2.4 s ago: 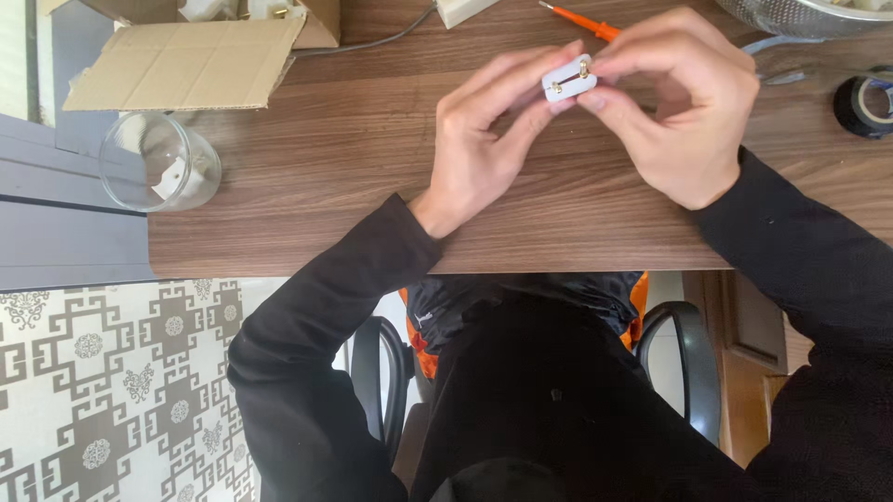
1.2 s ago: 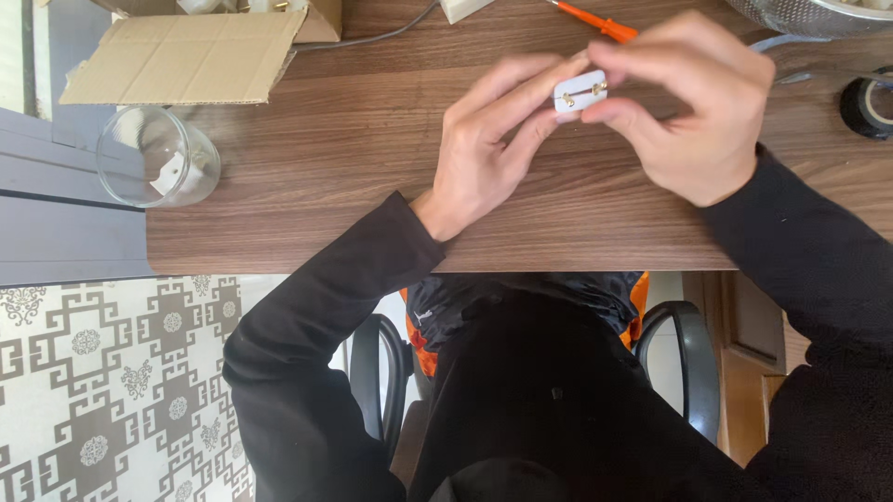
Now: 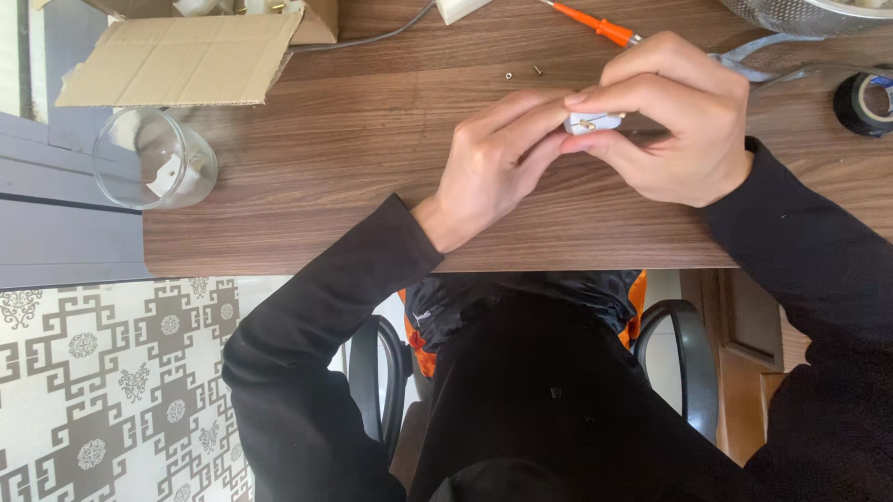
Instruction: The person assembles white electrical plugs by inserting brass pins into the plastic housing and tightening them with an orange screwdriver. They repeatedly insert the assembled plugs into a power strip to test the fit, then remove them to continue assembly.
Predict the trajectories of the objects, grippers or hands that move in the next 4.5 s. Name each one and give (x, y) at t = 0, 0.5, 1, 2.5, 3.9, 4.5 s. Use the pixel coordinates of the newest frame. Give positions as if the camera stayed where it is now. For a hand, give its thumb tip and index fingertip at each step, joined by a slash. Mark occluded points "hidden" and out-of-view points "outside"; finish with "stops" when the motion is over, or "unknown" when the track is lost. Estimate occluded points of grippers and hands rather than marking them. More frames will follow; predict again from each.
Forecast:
white two-pin plug with cord: (593, 121) (595, 130) (591, 149) (487, 23) (492, 48) (489, 40)
left hand: (576, 131)/(585, 104) (574, 139)/(580, 108) (578, 142)/(581, 114) (496, 36)/outside (493, 47)/(493, 19) (483, 46)/(487, 16)
right hand: (556, 136)/(574, 102) (558, 165)/(574, 99) (563, 166)/(573, 125) (552, 39)/(549, 35) (506, 41)/(503, 42) (510, 54)/(498, 46)

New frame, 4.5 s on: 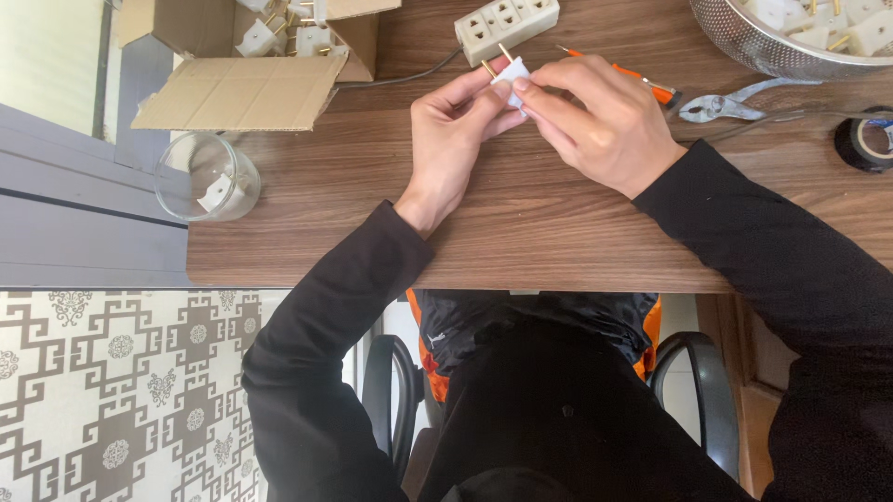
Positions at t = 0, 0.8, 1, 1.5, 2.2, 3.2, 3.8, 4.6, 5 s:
white two-pin plug with cord: (512, 82) (514, 83) (517, 85) (518, 87) (531, 65) (516, 63) (513, 65) (517, 86) (517, 90)
left hand: (506, 87)/(510, 62) (513, 87)/(515, 65) (513, 88)/(517, 65) (513, 89)/(517, 69) (522, 78)/(502, 55) (508, 71)/(500, 55) (511, 66)/(490, 21) (509, 90)/(496, 35) (508, 88)/(498, 49)
right hand: (531, 94)/(520, 88) (533, 99)/(526, 92) (540, 92)/(531, 94) (544, 88)/(531, 92) (530, 89)/(542, 77) (538, 89)/(534, 82) (537, 95)/(529, 84) (551, 109)/(546, 99) (550, 114)/(543, 109)

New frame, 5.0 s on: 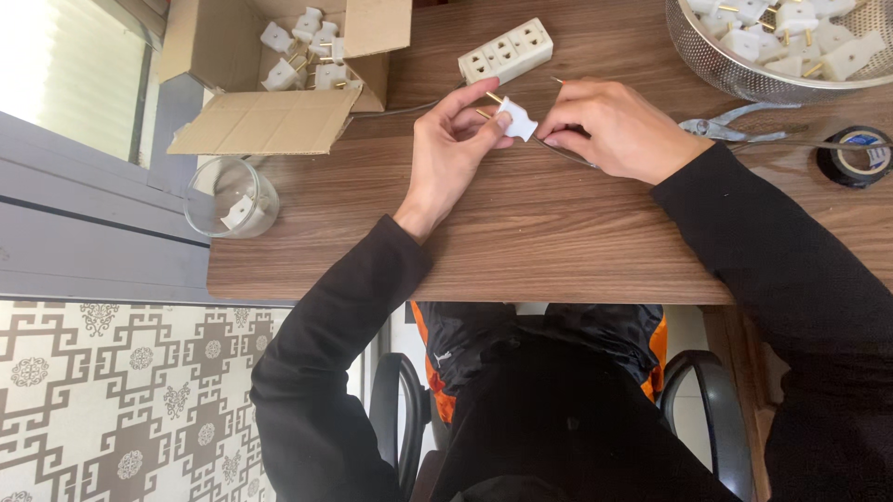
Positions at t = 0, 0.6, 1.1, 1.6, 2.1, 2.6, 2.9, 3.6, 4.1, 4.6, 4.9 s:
white two-pin plug with cord: (516, 120) (513, 122) (517, 131) (513, 123) (510, 119) (517, 118) (504, 106) (498, 102) (501, 109) (501, 94) (497, 58)
orange screwdriver: (558, 81) (558, 81) (558, 81) (558, 81) (558, 81) (603, 98) (603, 75) (557, 113) (531, 124) (534, 118) (546, 71)
left hand: (508, 118)/(499, 84) (508, 120)/(500, 112) (515, 123)/(501, 120) (514, 121)/(503, 118) (507, 119)/(503, 111) (507, 116)/(503, 108) (494, 108)/(488, 97) (488, 103)/(485, 91) (497, 108)/(494, 98) (502, 93)/(489, 77) (500, 51)/(487, 32)
right hand: (548, 141)/(541, 137) (534, 125)/(529, 104) (541, 114)/(505, 98) (532, 122)/(516, 95) (524, 125)/(518, 109) (604, 115)/(634, 93) (616, 88)/(633, 85) (570, 112)/(567, 109) (541, 135)/(550, 126) (535, 135)/(559, 136) (547, 86)/(575, 70)

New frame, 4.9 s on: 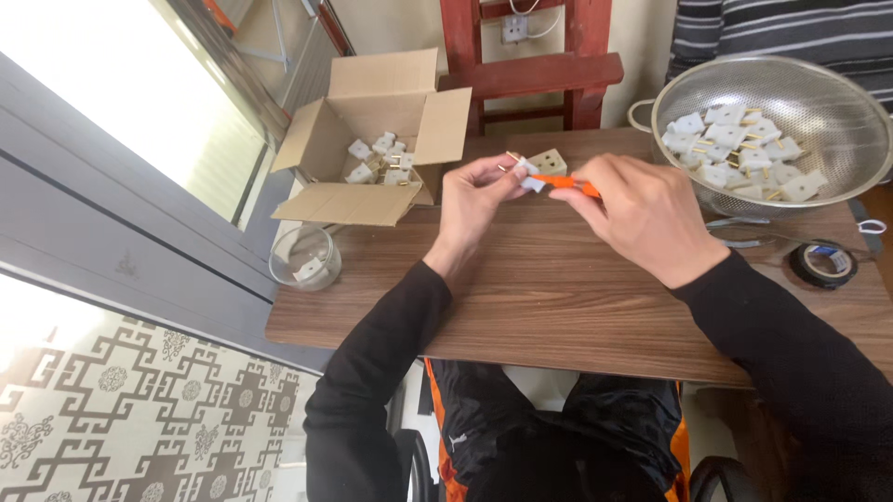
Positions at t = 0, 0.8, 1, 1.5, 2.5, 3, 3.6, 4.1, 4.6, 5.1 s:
orange screwdriver: (564, 181) (563, 160) (562, 159) (568, 163) (567, 166) (563, 162) (562, 161) (559, 169) (569, 167) (572, 164)
left hand: (530, 169)/(521, 156) (518, 156)/(508, 143) (514, 155)/(505, 143) (521, 163)/(511, 151) (526, 168)/(516, 156) (522, 167)/(509, 155) (525, 170)/(514, 155) (523, 172)/(513, 155) (526, 172)/(520, 156) (526, 176)/(522, 156)
right hand: (564, 190)/(584, 181) (564, 161)/(591, 154) (564, 164)/(577, 159) (559, 161)/(579, 158) (570, 173)/(579, 163) (564, 170)/(575, 161) (572, 169)/(583, 163) (572, 174)/(581, 171) (572, 170)/(597, 166) (582, 168)/(596, 162)

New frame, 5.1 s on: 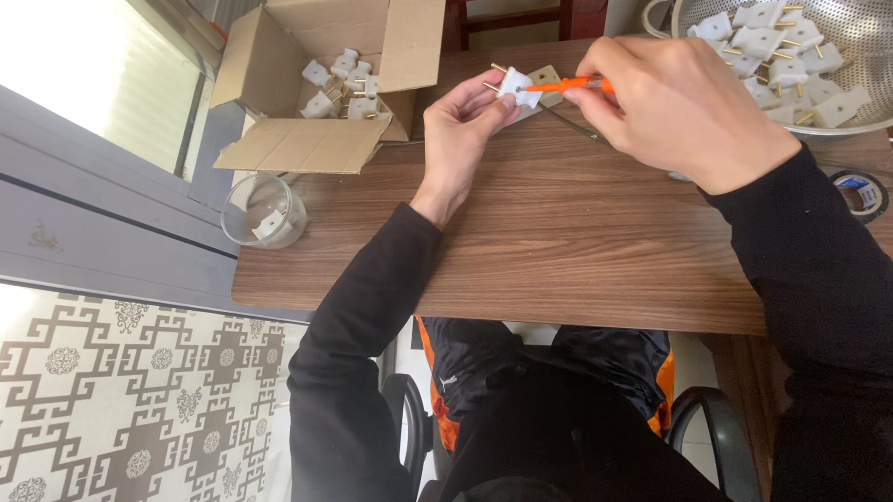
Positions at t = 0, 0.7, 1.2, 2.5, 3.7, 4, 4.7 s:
white two-pin plug with cord: (519, 88) (518, 92) (515, 91) (526, 100) (569, 63) (578, 64) (565, 74)
orange screwdriver: (569, 85) (564, 95) (569, 92) (572, 128) (542, 193) stops
cream power strip: (533, 95) (533, 95) (533, 95) (533, 95) (511, 104) stops
left hand: (513, 102)/(508, 75) (514, 99)/(508, 77) (511, 98)/(506, 77) (521, 109)/(516, 83) (528, 121)/(494, 64) (515, 129)/(506, 89) (513, 125)/(502, 81)
right hand: (582, 90)/(600, 82) (564, 102)/(579, 93) (563, 94)/(581, 89) (569, 118)/(579, 133) (562, 74)/(559, 50) (577, 68)/(575, 66) unknown

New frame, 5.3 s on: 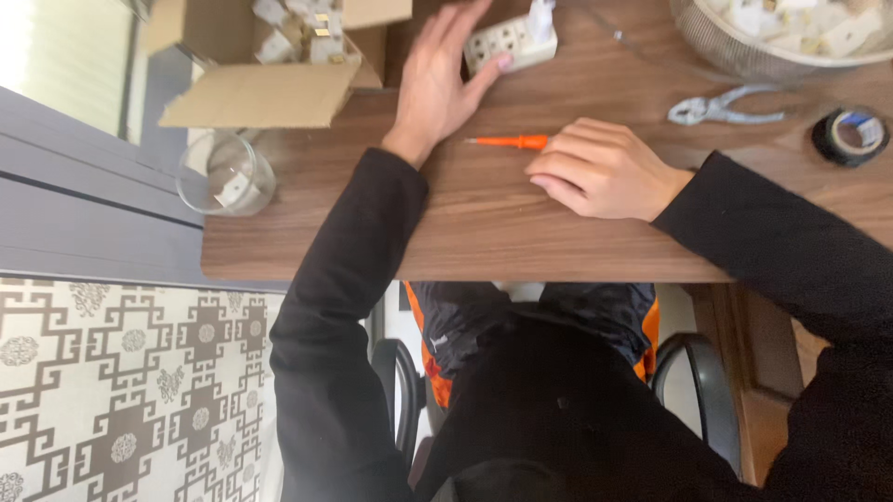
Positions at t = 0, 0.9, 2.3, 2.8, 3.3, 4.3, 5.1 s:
left hand: (506, 57)/(489, 2) (499, 85)/(478, 26) (495, 85)/(483, 30) stops
right hand: (534, 166)/(537, 170) (572, 62)/(572, 40) (569, 66)/(570, 39) (567, 66)/(572, 38) (576, 58)/(581, 59) (569, 67)/(571, 44) (567, 68)/(571, 54)

